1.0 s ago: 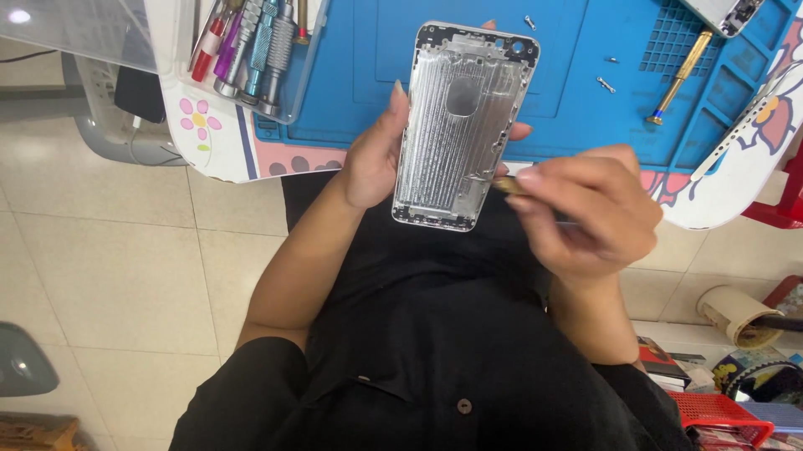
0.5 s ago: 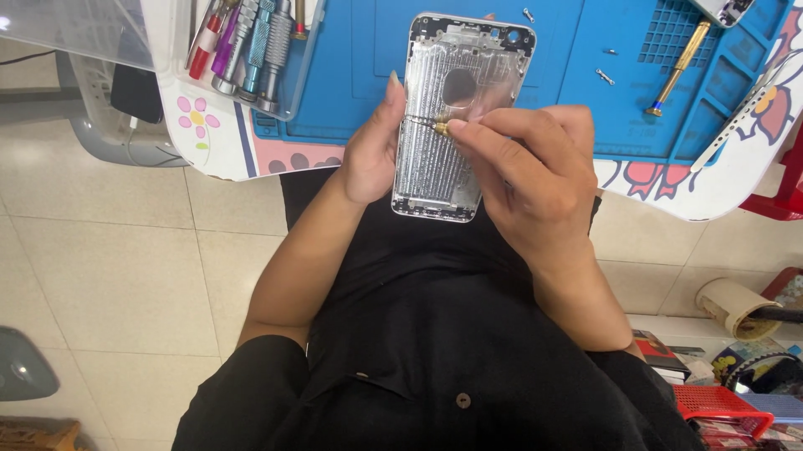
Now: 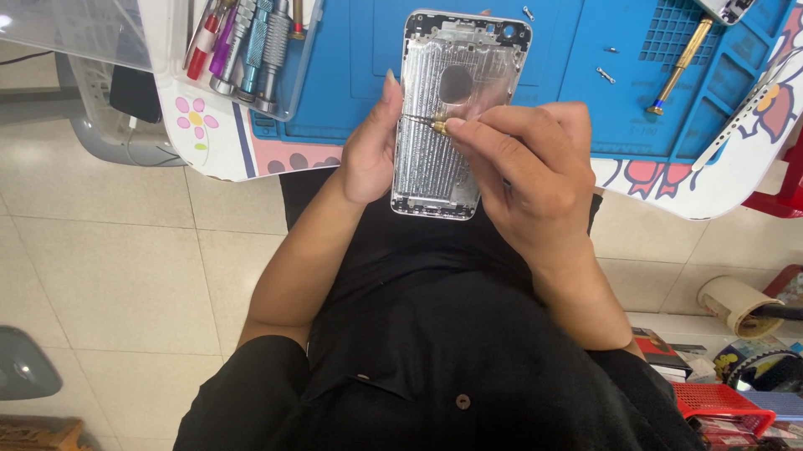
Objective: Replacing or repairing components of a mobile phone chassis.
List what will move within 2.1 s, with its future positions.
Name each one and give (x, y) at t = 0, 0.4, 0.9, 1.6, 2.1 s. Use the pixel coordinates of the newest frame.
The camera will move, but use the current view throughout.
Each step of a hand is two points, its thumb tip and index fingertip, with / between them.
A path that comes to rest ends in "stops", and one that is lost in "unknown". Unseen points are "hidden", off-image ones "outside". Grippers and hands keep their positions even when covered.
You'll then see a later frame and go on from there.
right hand: (452, 139)/(453, 121) (448, 139)/(449, 120) (443, 138)/(442, 123) (441, 136)/(452, 100) (446, 128)/(442, 110)

